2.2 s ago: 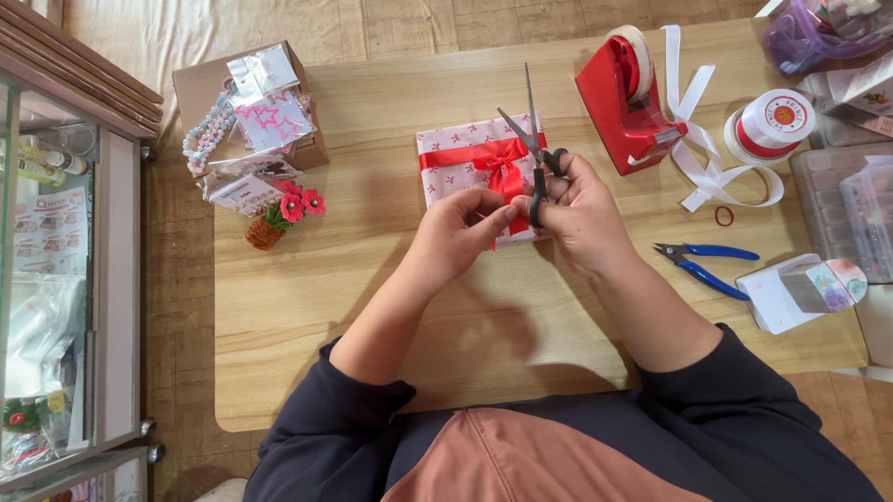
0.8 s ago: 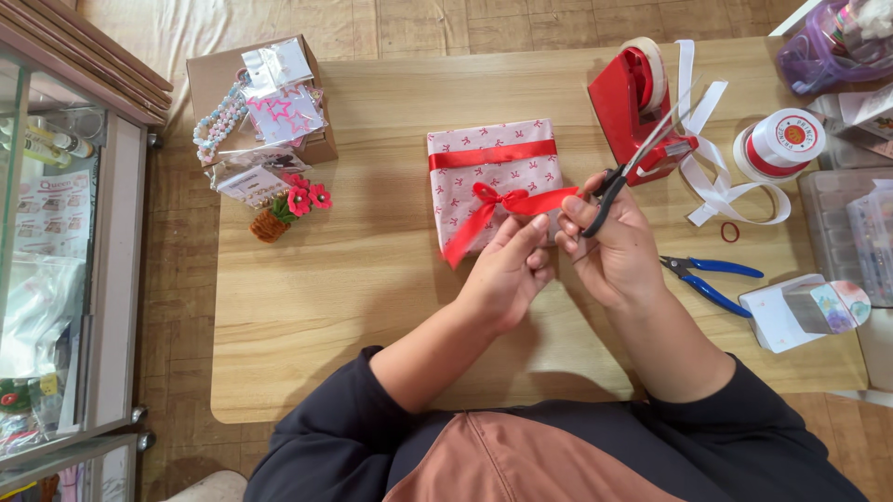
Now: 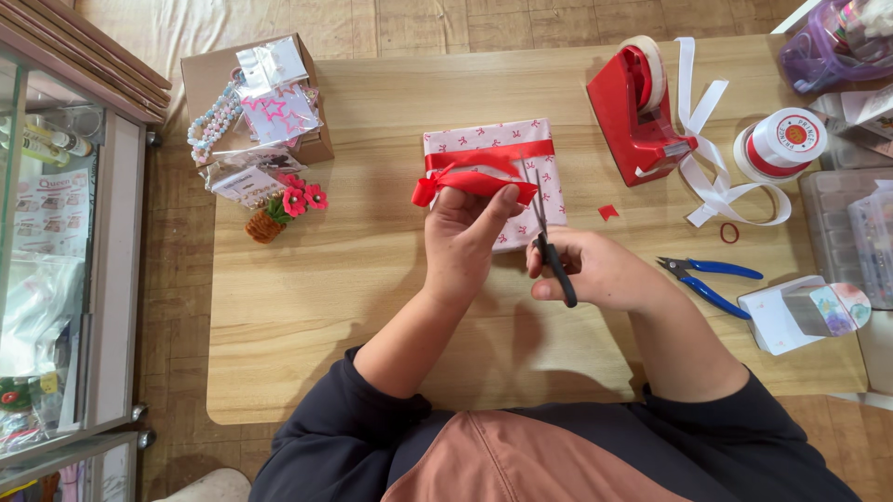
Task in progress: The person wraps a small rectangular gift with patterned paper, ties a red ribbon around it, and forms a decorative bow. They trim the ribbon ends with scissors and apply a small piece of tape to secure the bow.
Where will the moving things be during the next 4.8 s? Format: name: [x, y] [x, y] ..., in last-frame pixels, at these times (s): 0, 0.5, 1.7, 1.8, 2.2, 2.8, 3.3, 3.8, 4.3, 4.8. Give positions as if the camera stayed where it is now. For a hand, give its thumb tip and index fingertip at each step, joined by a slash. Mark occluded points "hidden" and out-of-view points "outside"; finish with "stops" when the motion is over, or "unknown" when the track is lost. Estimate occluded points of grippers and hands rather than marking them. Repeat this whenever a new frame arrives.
black-handled scissors: [543, 234] [536, 228] [529, 228] [528, 228] [525, 225] [602, 262] [594, 298] [594, 298] [594, 298] [604, 254]
red ribbon bow: [453, 183] [454, 181] [449, 180] [449, 180] [447, 180] [427, 167] [402, 172] [397, 176] [404, 181] [415, 179]
notched red ribbon scrap: [608, 212] [608, 212] [608, 212] [608, 212] [608, 212] [608, 212] [609, 207] [596, 176] [581, 144] [581, 144]
left hand: [506, 195]/[498, 183] [512, 197]/[502, 185] [504, 189]/[496, 178] [502, 189]/[494, 177] [500, 186]/[492, 177] [471, 175]/[468, 163] [448, 184]/[441, 173] [445, 189]/[436, 177] [448, 196]/[443, 183] [457, 201]/[452, 183]
right hand: [534, 297]/[536, 274] [527, 283]/[531, 272] [519, 278]/[525, 274] [519, 279]/[526, 275] [515, 277]/[525, 276] [600, 287]/[600, 239] [616, 225]/[622, 202] [509, 195]/[504, 188] [599, 129]/[601, 114] [613, 271]/[613, 248]

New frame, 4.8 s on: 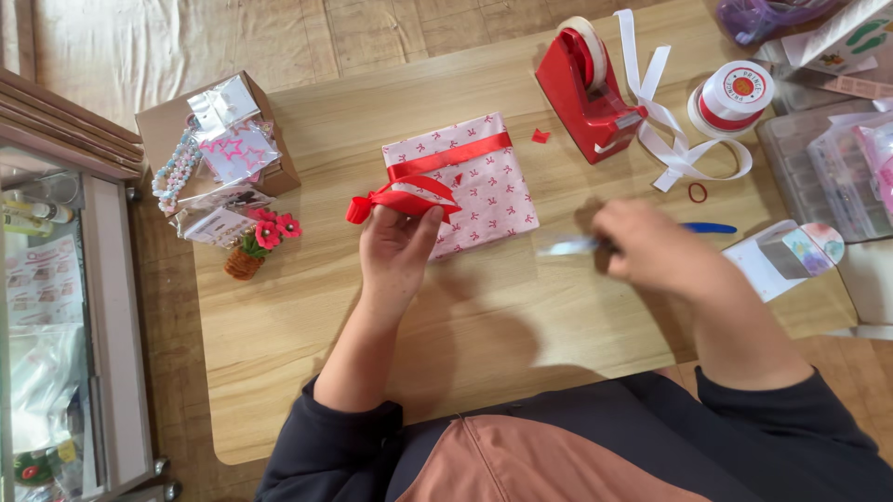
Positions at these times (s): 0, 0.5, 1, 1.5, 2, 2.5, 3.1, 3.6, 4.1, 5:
black-handled scissors: [592, 244] [735, 201] stops
red ribbon bow: [391, 201] [392, 207] [410, 208] [483, 119] [495, 104] stops
stacked red and white ribbon spools: [734, 96] [734, 96] [734, 96] [734, 96] [734, 96] [758, 82] [731, 88] [786, 63] [746, 95] [784, 119]
thin white tape roll: [698, 116] [698, 116] [698, 116] [698, 116] [698, 116] hidden hidden hidden [738, 91] [718, 111]
left hand: [436, 215]/[429, 198] [431, 219]/[429, 211] [458, 224]/[451, 223] [514, 177]/[489, 185] [653, 175]/[614, 172] [715, 148]/[704, 71] [696, 128]/[697, 49] [707, 156]/[739, 24] [698, 145]/[759, 40] [702, 150]/[676, 70]
right hand: [604, 260]/[600, 237] [530, 215]/[529, 185] [562, 187]/[589, 198] [399, 362]/[377, 363] [374, 393]/[352, 389] [753, 58]/[838, 6] [700, 105]/[757, 57] [771, 63]/[777, 42] [699, 115]/[757, 63] [758, 57]/[765, 61]

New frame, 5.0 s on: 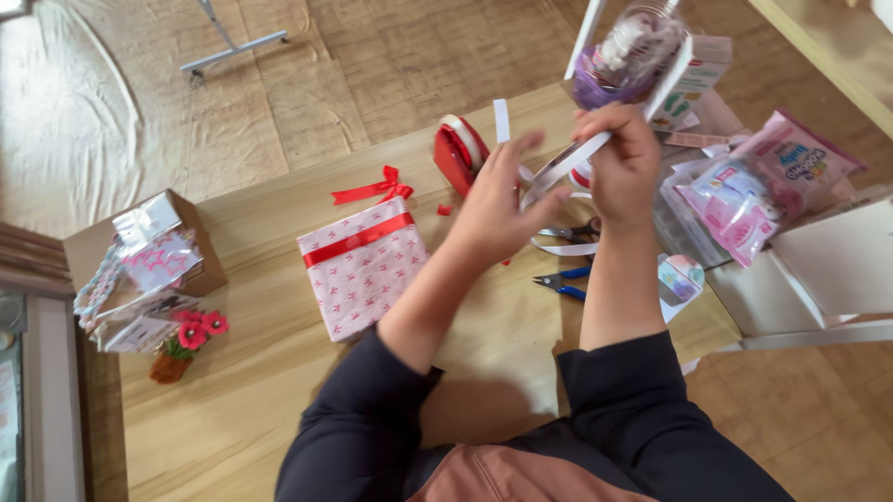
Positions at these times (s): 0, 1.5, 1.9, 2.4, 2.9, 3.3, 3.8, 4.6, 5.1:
thin white tape roll: [565, 169] [385, 191] [398, 189] [403, 165] [402, 178] [403, 194] [411, 210] [416, 171] [403, 183]
left hand: [561, 200]/[529, 141] [351, 225]/[381, 222] [354, 237]/[385, 227] [375, 196]/[367, 176] [378, 206]/[357, 184] [378, 224]/[401, 220] [398, 244]/[410, 237] [377, 196]/[370, 188] [368, 199]/[359, 199]
right hand: [586, 126]/[588, 130] [403, 191]/[386, 179] [404, 182]/[392, 176] [432, 158]/[417, 140] [428, 165]/[417, 152] [419, 185]/[405, 168] [422, 205]/[397, 187] [422, 178]/[413, 158] [401, 195]/[401, 175]

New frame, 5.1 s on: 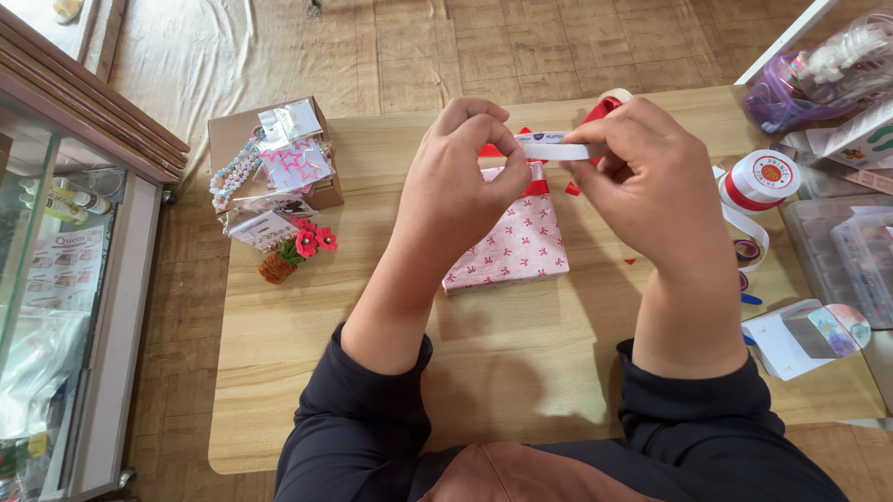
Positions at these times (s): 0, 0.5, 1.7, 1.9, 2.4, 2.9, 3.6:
black-handled scissors: [744, 255] [744, 255] [744, 255] [717, 244] [714, 254] [770, 277] [518, 357]
thin white tape roll: [553, 146] [549, 160] [518, 239] stops
loose white ribbon: [746, 226] [746, 226] [746, 226] [746, 226] [684, 199] [707, 194] [595, 262]
left hand: [521, 155]/[510, 152] [489, 155]/[477, 153] [458, 267]/[461, 259] [456, 267]/[459, 257] [455, 268]/[456, 260] [455, 268]/[455, 263] [453, 266]/[449, 257]
right hand: [558, 158]/[569, 136] [580, 177]/[575, 155] [764, 272]/[758, 258] [741, 265]/[748, 251] [738, 271]/[769, 237] [772, 306]/[820, 283] [561, 365]/[541, 351]

